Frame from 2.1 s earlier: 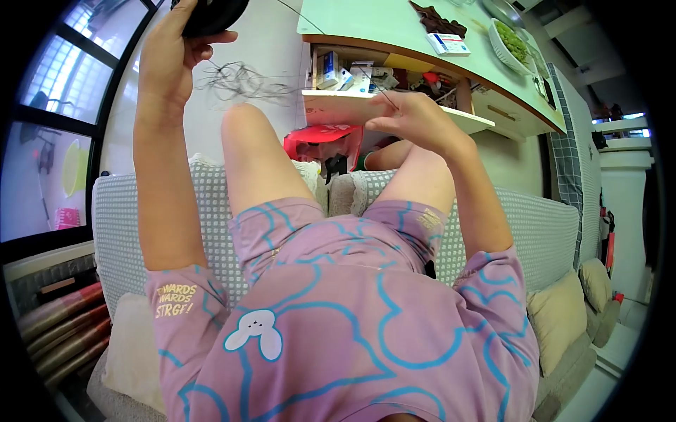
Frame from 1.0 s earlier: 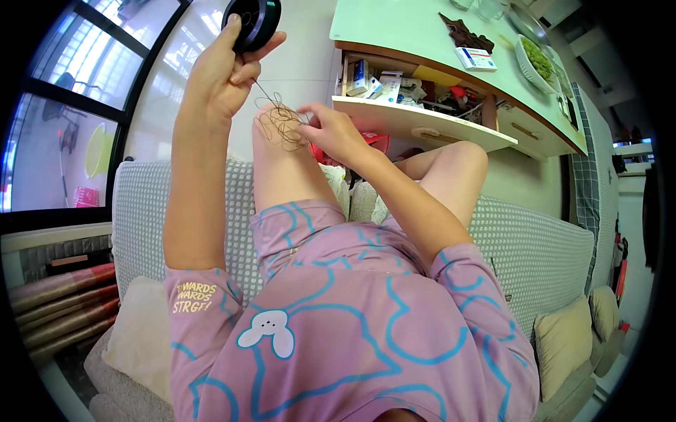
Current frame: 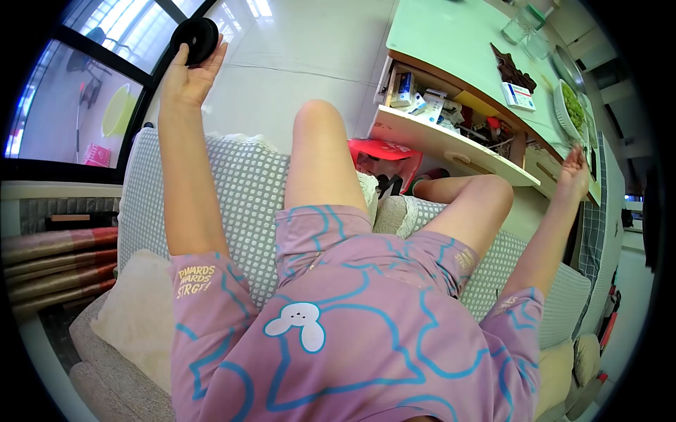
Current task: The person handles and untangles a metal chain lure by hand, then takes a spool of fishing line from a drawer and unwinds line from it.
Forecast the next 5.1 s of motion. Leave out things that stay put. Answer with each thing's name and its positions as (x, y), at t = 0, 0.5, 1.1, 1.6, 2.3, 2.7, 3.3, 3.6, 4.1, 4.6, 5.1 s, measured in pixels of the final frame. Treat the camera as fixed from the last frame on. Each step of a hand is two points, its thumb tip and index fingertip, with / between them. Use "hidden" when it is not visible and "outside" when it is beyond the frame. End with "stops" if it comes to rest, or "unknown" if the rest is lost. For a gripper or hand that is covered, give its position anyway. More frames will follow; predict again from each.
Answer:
black spool of green fishing line: (195, 41) (207, 41) (438, 88) (498, 101) (503, 125) (473, 67) (470, 139) (452, 95) (445, 137) (429, 107) (446, 159)
left hand: (183, 45)/(200, 39) (200, 47)/(209, 40) (442, 115)/(430, 79) (427, 130)/(431, 120) (535, 149)/(509, 75) (486, 42)/(461, 19) (464, 163)/(475, 93) (448, 93)/(448, 73) (439, 160)/(449, 106) (414, 89)/(427, 94) (437, 173)/(445, 128)
right hand: (582, 159)/(579, 148) (576, 78)/(572, 76) (457, 96)/(452, 79) (517, 102)/(524, 74) (521, 118)/(522, 61) (457, 132)/(452, 115) (489, 111)/(482, 104) (438, 149)/(429, 148) (468, 154)/(468, 146) (429, 163)/(416, 173) (470, 143)/(463, 138)

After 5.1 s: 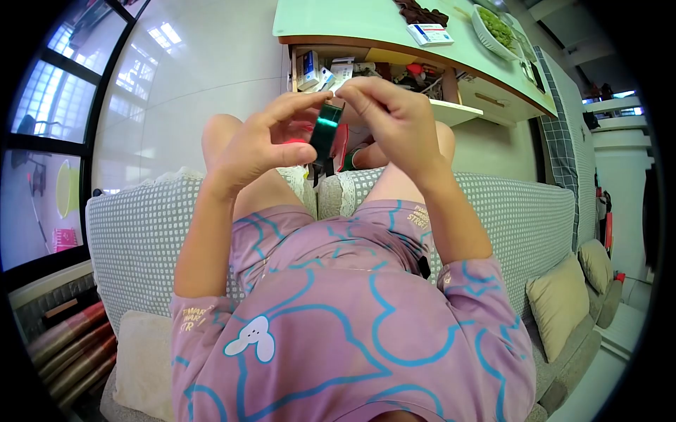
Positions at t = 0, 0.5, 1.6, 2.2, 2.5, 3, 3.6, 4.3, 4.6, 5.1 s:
black spool of green fishing line: (327, 129) (290, 90) (326, 133) (328, 102) (344, 136) (320, 93) (311, 103) (325, 119) (328, 110) (313, 120)
left hand: (316, 148)/(321, 95) (265, 78)/(286, 74) (319, 151)/(318, 89) (328, 121)/(322, 62) (338, 156)/(349, 98) (319, 106)/(308, 64) (275, 113)/(308, 79) (298, 140)/(322, 82) (331, 138)/(317, 82) (286, 131)/(310, 91)
right hand: (347, 100)/(340, 98) (314, 159)/(312, 154) (347, 118)/(344, 105) (351, 123)/(343, 114) (378, 86)/(373, 83) (343, 155)/(340, 148) (354, 146)/(347, 141) (358, 136)/(355, 129) (355, 179)/(347, 176) (357, 151)/(354, 147)

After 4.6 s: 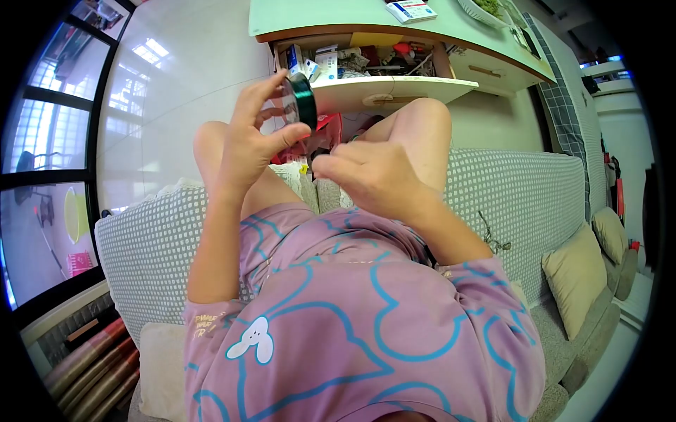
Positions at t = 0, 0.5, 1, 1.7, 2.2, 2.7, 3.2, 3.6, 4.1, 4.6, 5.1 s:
black spool of green fishing line: (300, 103) (281, 117) (327, 153) (329, 151) (292, 104) (302, 156) (279, 116) (277, 115) (295, 120) (274, 118) (310, 147)
left hand: (306, 131)/(286, 77) (248, 135)/(278, 87) (316, 181)/(323, 112) (321, 178)/(321, 113) (295, 124)/(279, 81) (264, 154)/(310, 118) (225, 107)/(278, 95) (232, 105)/(293, 100) (299, 141)/(276, 90) (233, 117)/(271, 97) (309, 161)/(299, 113)
right hand: (338, 170)/(328, 169) (340, 141)/(335, 137) (347, 120)/(339, 110) (345, 135)/(341, 128) (324, 168)/(321, 164) (342, 122)/(338, 116) (330, 142)/(328, 136) (312, 158)/(316, 151) (328, 147)/(320, 143) (325, 141)/(320, 134) (338, 142)/(332, 132)

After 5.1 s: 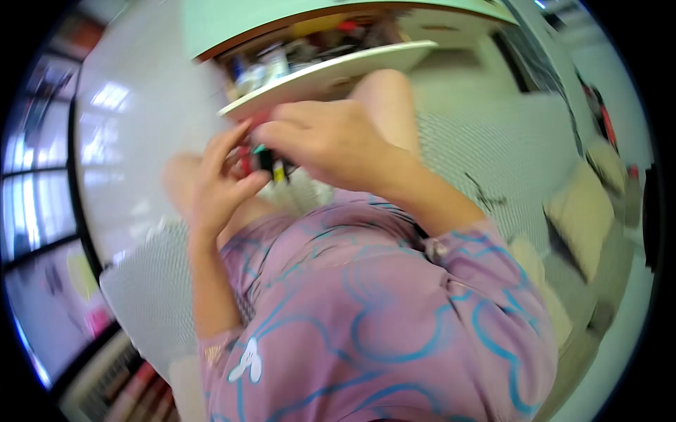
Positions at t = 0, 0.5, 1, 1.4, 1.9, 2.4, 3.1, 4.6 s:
black spool of green fishing line: (261, 160) (238, 137) (286, 179) (278, 172) (274, 158) (271, 151) (301, 174) (303, 196)
left hand: (263, 176)/(242, 128) (205, 147)/(226, 115) (292, 177)/(274, 136) (274, 169)/(261, 160) (253, 139)/(284, 122) (244, 129)/(281, 121) (305, 137)/(308, 128) (302, 152)/(303, 142)
right hand: (281, 150)/(271, 143) (297, 172)/(304, 163) (322, 164)/(325, 154) (328, 150)/(328, 146) (326, 148)/(327, 147) (328, 156)/(330, 160) (340, 162)/(338, 154) (346, 157)/(344, 152)

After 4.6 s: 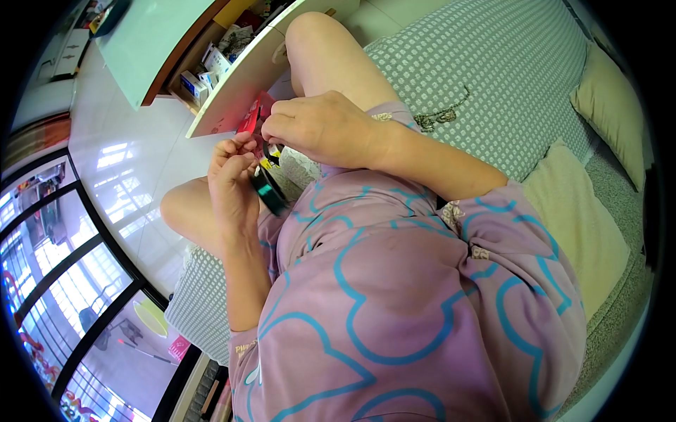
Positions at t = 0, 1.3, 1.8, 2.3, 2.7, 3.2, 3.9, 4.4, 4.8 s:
black spool of green fishing line: (269, 191) (228, 144) (233, 141) (136, 155) (63, 186) (93, 225) (106, 263) (104, 280) (98, 269)
left hand: (246, 152)/(243, 141) (226, 156)/(220, 161) (230, 143)/(227, 150) (138, 162)/(140, 167) (67, 197)/(71, 199) (96, 230)/(99, 207) (104, 256)/(120, 217) (102, 275)/(125, 227) (100, 257)/(107, 224)
right hand: (283, 138)/(278, 135) (291, 134)/(287, 131) (291, 127)/(287, 125) (316, 128)/(309, 126) (269, 159)/(239, 127) (141, 217)/(108, 151) (181, 227)/(147, 196) (182, 237)/(137, 211) (153, 153)/(156, 171)

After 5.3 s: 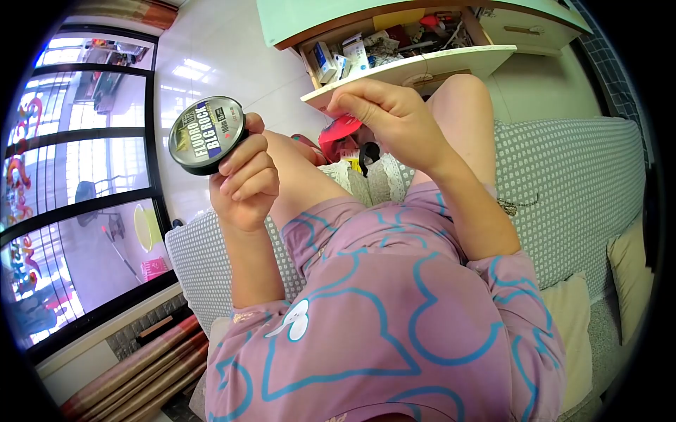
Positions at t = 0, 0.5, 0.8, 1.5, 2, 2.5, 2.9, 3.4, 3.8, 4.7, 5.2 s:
black spool of green fishing line: (208, 135) (325, 154) (296, 116) (345, 173) (293, 125) (353, 168) (343, 149) (356, 163) (353, 184) (202, 67) (132, 72)
metal chain lure: (512, 207) (512, 207) (512, 207) (512, 207) (512, 207) (512, 207) (512, 207) (512, 207) (512, 207) (503, 189) (497, 179)
left hand: (228, 133)/(244, 120) (306, 148)/(300, 125) (286, 123)/(278, 112) (331, 163)/(334, 132) (295, 129)/(308, 110) (337, 156)/(337, 148) (331, 147)/(323, 141) (354, 163)/(351, 147) (355, 172)/(355, 164) (175, 45)/(183, 39) (111, 53)/(115, 44)
right hand: (345, 100)/(335, 108) (340, 114)/(339, 103) (340, 142)/(338, 142) (358, 136)/(355, 121) (346, 167)/(345, 184) (370, 137)/(374, 134) (365, 150)/(370, 146) (371, 159)/(375, 154) (369, 170)/(381, 169) (522, 191)/(519, 190) (504, 182)/(505, 166)

